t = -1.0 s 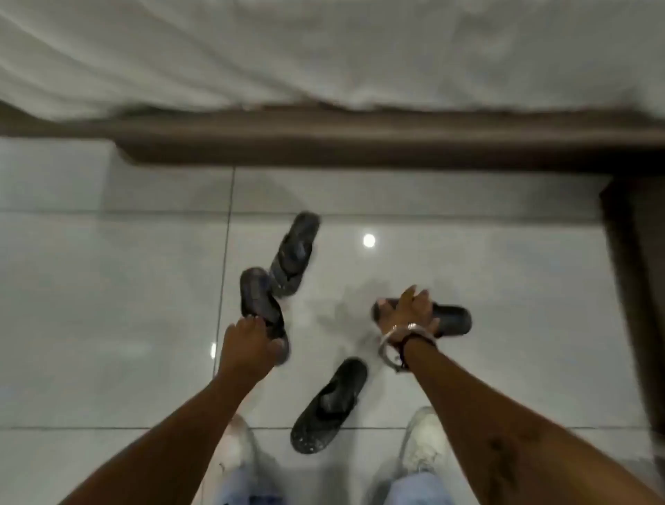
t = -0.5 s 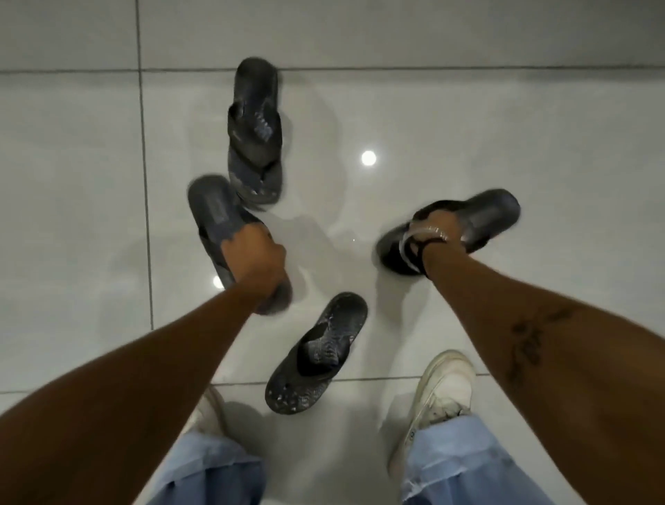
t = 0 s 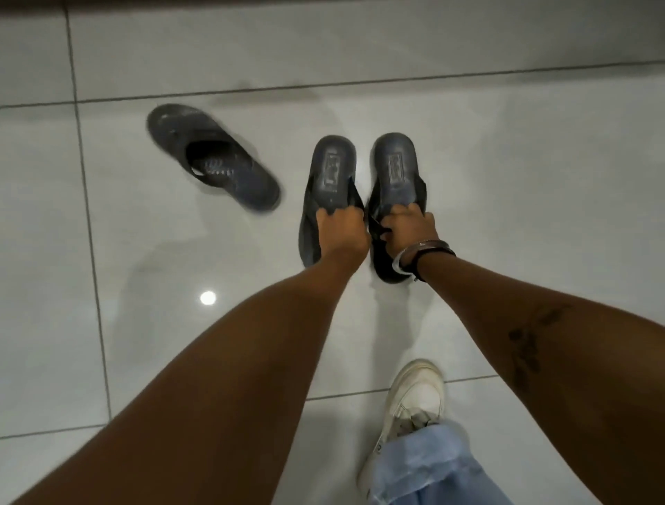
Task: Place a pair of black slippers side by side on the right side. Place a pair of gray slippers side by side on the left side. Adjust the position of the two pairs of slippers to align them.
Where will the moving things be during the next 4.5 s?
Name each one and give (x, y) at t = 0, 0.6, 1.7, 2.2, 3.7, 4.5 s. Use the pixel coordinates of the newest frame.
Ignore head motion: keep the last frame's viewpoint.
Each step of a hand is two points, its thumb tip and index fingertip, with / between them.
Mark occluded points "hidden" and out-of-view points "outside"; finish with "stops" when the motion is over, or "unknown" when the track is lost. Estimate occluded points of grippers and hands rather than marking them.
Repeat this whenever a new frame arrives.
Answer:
black slipper: (397, 206) (395, 204) (395, 204) (395, 204) (441, 129) (438, 145)
gray speckled slipper: (213, 158) (213, 158) (141, 202) (97, 207) (90, 213) (90, 213)
gray speckled slipper: (276, 376) (276, 376) (256, 223) (173, 204) (149, 203) (149, 203)
left hand: (356, 227)/(362, 231) (242, 229)/(244, 218) (143, 200)/(142, 186) (99, 229)/(111, 218) (292, 194)/(274, 173) (281, 186)/(271, 172)
right hand: (390, 236)/(382, 230) (293, 370)/(308, 338) (217, 244)/(226, 221) (142, 225)/(143, 217) (416, 141)/(431, 131) (411, 145)/(421, 153)

